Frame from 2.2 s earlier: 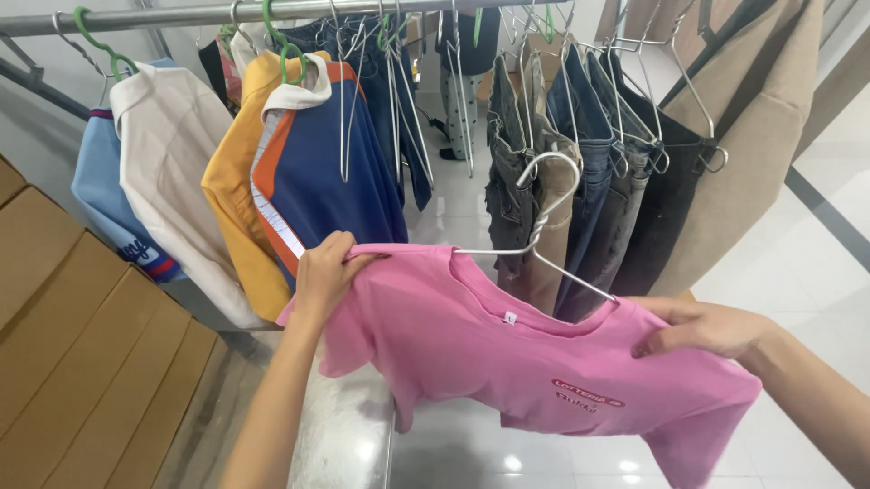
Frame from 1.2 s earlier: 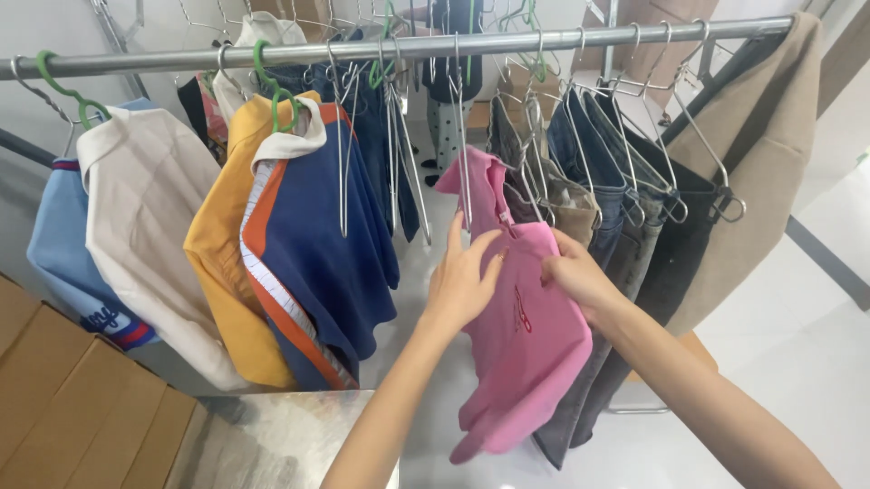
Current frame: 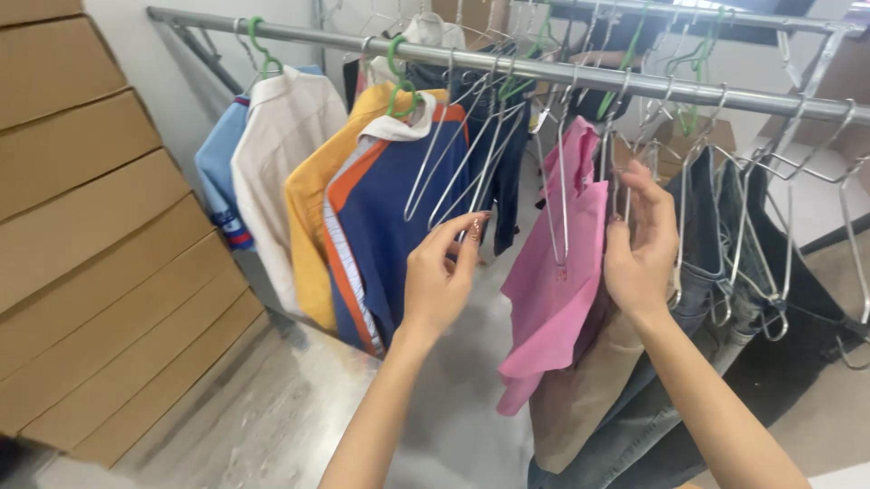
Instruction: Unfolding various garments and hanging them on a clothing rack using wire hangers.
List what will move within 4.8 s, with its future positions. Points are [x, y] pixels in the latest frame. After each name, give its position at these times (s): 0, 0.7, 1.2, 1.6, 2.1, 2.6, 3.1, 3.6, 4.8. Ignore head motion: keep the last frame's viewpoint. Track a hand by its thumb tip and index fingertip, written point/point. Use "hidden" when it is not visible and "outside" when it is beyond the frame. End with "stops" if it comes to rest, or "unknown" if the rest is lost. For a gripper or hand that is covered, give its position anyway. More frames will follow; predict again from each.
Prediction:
left hand: [478, 232]/[486, 215] outside outside outside outside outside outside outside [458, 401]/[427, 375]
right hand: [616, 224]/[626, 178] [228, 467]/[199, 449] outside outside outside outside outside/[8, 426] outside [720, 488]/[686, 382]

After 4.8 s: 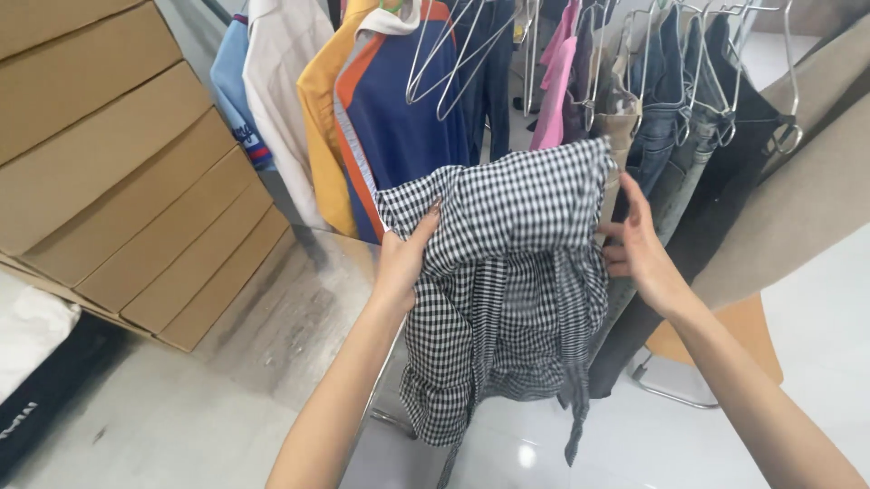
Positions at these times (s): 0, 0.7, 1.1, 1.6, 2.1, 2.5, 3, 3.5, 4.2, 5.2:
black-and-white gingham garment: [500, 272] [549, 251] [555, 265] [538, 265] [535, 271] [529, 261] [513, 275] [548, 273] [574, 276] [519, 263]
left hand: [446, 204]/[423, 209] [508, 245]/[446, 145] [496, 171]/[494, 191] [525, 173]/[519, 197] [512, 204]/[506, 165] [523, 156]/[517, 160] [553, 161]/[560, 176] [548, 178]/[519, 156] [520, 224]/[501, 224] [461, 179]/[460, 176]
right hand: [633, 216]/[622, 175] [603, 196]/[615, 159] [631, 183]/[615, 153] [626, 191]/[641, 162] [585, 198]/[589, 175] [667, 202]/[637, 142] [603, 214]/[610, 212] [614, 180]/[622, 145] [685, 162]/[681, 187] [633, 182]/[624, 192]

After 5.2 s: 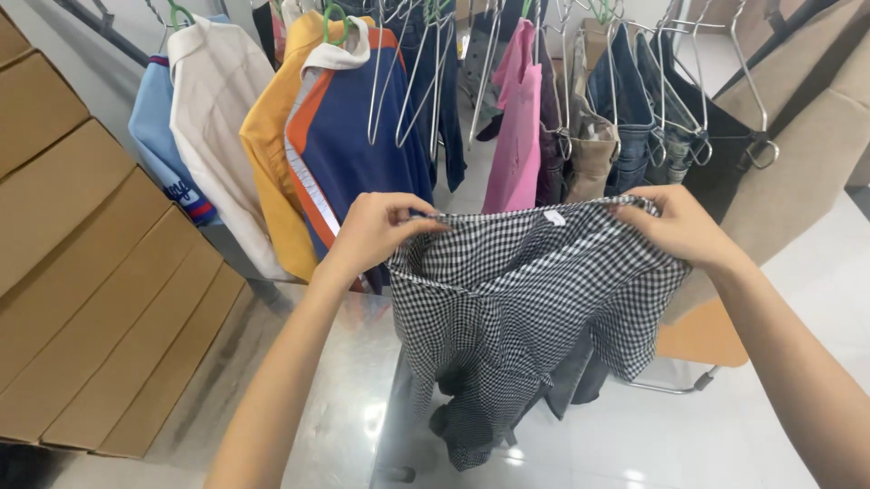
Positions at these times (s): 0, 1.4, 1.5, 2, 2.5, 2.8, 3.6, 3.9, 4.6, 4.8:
black-and-white gingham garment: [517, 312] [444, 259] [448, 260] [462, 267] [496, 233] [478, 241] [467, 259] [485, 290] [498, 298] [508, 306]
wire hanger: [483, 79] [551, 91] [580, 104] [600, 184] [582, 173] [574, 161] [495, 153] [495, 199] [535, 222] [568, 207]
left hand: [439, 224]/[437, 219] [403, 121]/[406, 119] [401, 118]/[405, 119] [451, 113]/[448, 117] [502, 106]/[490, 103] [486, 113]/[469, 128] [410, 126]/[400, 143] [423, 170]/[402, 177] [460, 212]/[445, 213] [398, 207]/[381, 204]
right hand: [614, 208]/[604, 217] [618, 126]/[593, 123] [662, 160]/[632, 152] [742, 255]/[695, 247] [684, 289]/[664, 264] [696, 223]/[671, 244] [639, 265]/[651, 251] [672, 252]/[675, 250] [608, 229]/[618, 244] [653, 211]/[666, 233]

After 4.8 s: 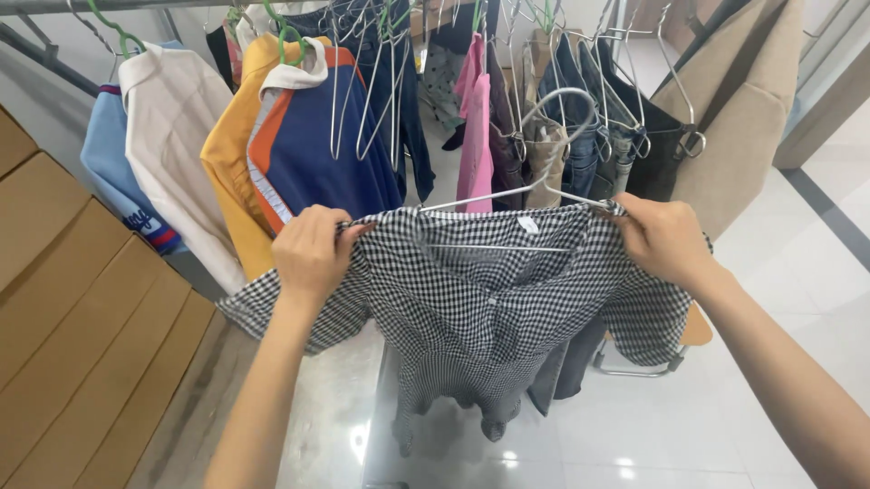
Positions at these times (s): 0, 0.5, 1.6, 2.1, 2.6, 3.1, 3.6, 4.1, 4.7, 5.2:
black-and-white gingham garment: [483, 312] [483, 331] [429, 192] [459, 161] [464, 200] stops
wire hanger: [530, 211] [497, 244] [462, 62] [453, 57] [451, 51] hidden hidden hidden hidden hidden
left hand: [364, 223]/[346, 222] [363, 233]/[373, 232] [364, 205]/[370, 189] [377, 186]/[381, 168] [360, 200]/[361, 180] [175, 386]/[171, 363] outside outside outside outside
right hand: [611, 209]/[625, 228] [596, 295]/[574, 302] [470, 150]/[459, 128] [460, 115]/[449, 100] [466, 109]/[470, 65] [404, 217]/[388, 190] [236, 474]/[215, 466] outside outside outside

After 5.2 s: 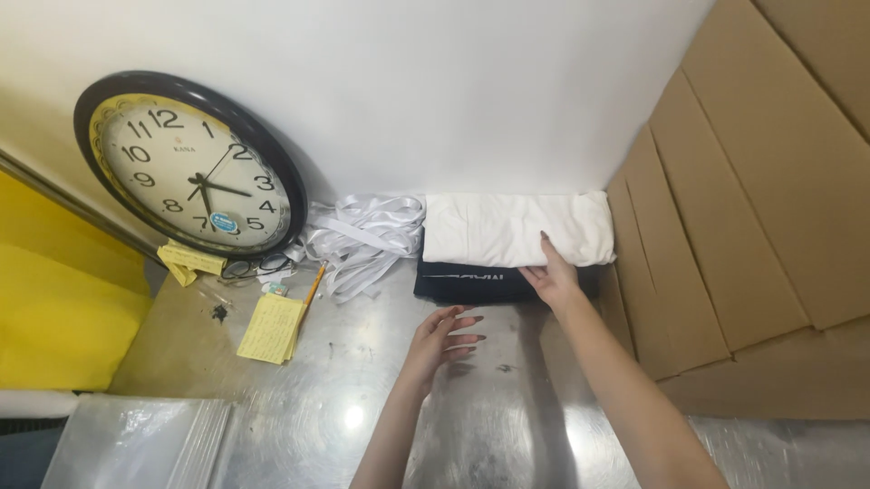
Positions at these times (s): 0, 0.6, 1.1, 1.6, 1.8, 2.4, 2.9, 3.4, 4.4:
white shirt: [517, 228] [561, 264] [578, 441] outside outside hidden hidden hidden hidden
left hand: [454, 317]/[464, 309] [499, 336]/[480, 279] [487, 396]/[500, 360] outside outside outside unknown
right hand: [543, 232]/[543, 239] [539, 269]/[563, 260] [581, 445]/[584, 410] outside outside unknown

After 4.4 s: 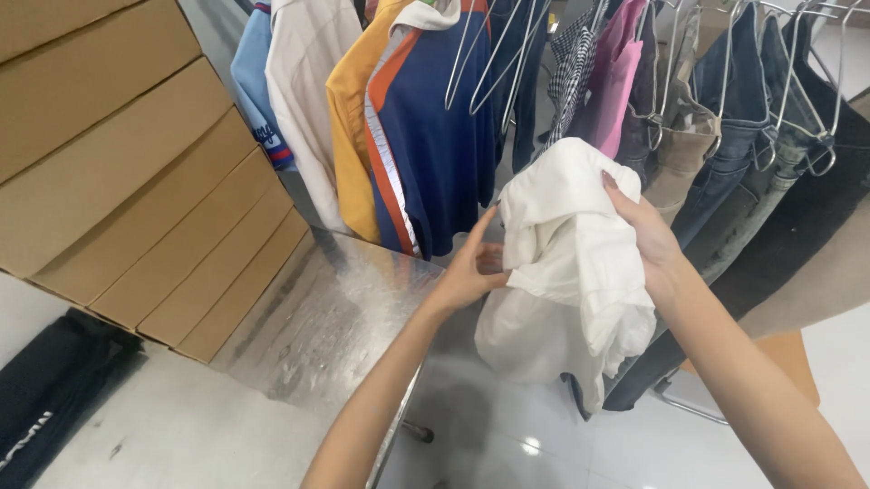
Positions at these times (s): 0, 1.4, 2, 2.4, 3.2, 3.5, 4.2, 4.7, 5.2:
white shirt: [568, 272] [551, 310] [570, 301] [559, 319] [489, 250] [467, 221] [468, 222] [468, 222] [489, 205]
wire hanger: hidden [519, 57] [519, 57] [519, 57] [519, 57] [520, 47] [535, 39] [530, 53] [536, 46]
left hand: [521, 276]/[495, 205] [521, 166]/[557, 181] [521, 242]/[511, 224] [503, 209]/[500, 206] [466, 145]/[475, 136] [463, 143]/[473, 132] [466, 140]/[475, 131] [463, 129]/[468, 122] [505, 95]/[505, 91]
right hand: [598, 181]/[582, 174] [616, 231]/[607, 260] [627, 223]/[619, 229] [607, 257]/[594, 255] [526, 144]/[511, 137] [497, 79]/[540, 63] [543, 78]/[549, 56] [554, 76]/[561, 53] [549, 85]/[553, 62]

